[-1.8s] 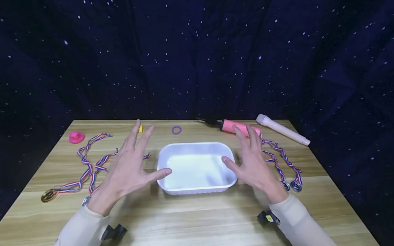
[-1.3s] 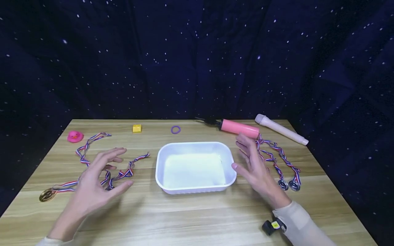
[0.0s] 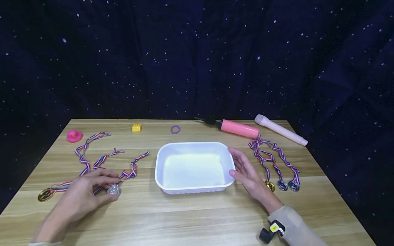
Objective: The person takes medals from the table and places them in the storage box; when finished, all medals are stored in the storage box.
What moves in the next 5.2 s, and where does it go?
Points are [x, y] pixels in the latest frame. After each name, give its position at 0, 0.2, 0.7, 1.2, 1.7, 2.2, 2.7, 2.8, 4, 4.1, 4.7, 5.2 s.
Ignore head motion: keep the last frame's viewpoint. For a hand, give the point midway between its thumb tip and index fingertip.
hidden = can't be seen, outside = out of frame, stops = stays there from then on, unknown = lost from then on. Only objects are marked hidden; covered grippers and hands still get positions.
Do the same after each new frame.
silver medal with striped ribbon: [114, 191] [115, 192] [117, 187] [117, 181] [119, 169] [112, 142] [124, 123] [131, 120] [173, 158] [175, 161] [180, 171] [178, 176]
left hand: [119, 187] [120, 190] [122, 189] [123, 182] [123, 171] [115, 145] [127, 121] [134, 119] [173, 156] [173, 158] [178, 170] [176, 175]

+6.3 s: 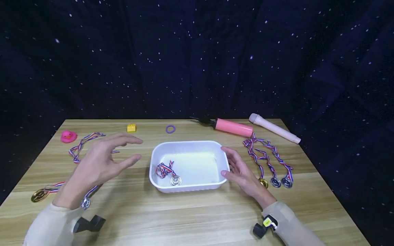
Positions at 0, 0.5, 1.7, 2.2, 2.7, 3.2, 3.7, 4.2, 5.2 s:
silver medal with striped ribbon: [85, 203] [85, 203] [87, 203] [92, 202] [94, 201] [99, 200] [97, 187] [99, 164] [128, 122]
left hand: [140, 149] [111, 167] [94, 199] [95, 199] [99, 201] [101, 199] [100, 187] [102, 163] [131, 122]

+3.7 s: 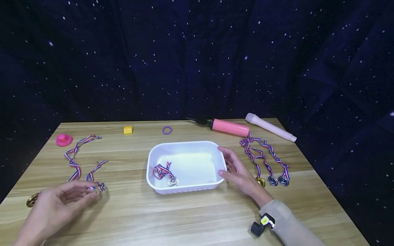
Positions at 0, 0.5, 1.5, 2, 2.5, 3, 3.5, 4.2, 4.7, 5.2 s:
silver medal with striped ribbon: [94, 190] [94, 166] [123, 123] [145, 123] [160, 133] [163, 149] [164, 164] [168, 177] [169, 181] [169, 181]
left hand: [97, 190] [98, 166] [126, 123] [147, 123] [162, 133] [165, 148] [165, 162] [166, 174] [165, 167] [146, 150]

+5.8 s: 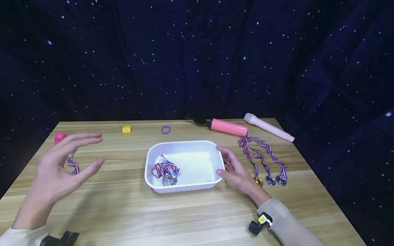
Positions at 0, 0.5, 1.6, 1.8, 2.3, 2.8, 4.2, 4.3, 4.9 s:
bronze medal with striped ribbon: [73, 165] [73, 165] [36, 199] [43, 197] [48, 197] [48, 196] [93, 162] [95, 159] [95, 133]
left hand: [100, 151] [59, 164] [52, 191] [53, 191] [57, 193] [58, 192] [88, 158] [91, 155] [93, 131]

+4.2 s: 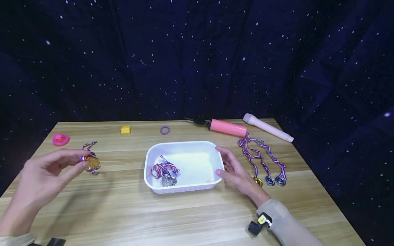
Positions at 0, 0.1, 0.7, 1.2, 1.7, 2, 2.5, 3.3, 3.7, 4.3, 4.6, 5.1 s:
bronze medal with striped ribbon: [92, 163] [94, 160] [95, 133] [95, 108] [104, 78] [123, 77] [159, 114] [163, 154] [165, 164] [161, 181] stops
left hand: [87, 159] [90, 156] [92, 131] [92, 105] [98, 76] [118, 75] [154, 112] [159, 151] [162, 160] [164, 164] [160, 152] [153, 156]

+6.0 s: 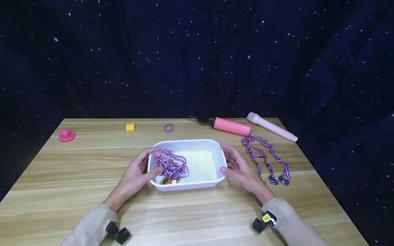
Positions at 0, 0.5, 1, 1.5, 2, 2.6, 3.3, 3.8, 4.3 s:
gold medal with striped ribbon: [262, 180] [262, 180] [262, 180] [262, 180] [260, 180] [259, 179] [259, 177] [259, 171] [263, 160]
right hand: [217, 155] [241, 147] [256, 161] [253, 172] [250, 178] [249, 177] [250, 176] [253, 169] [258, 158]

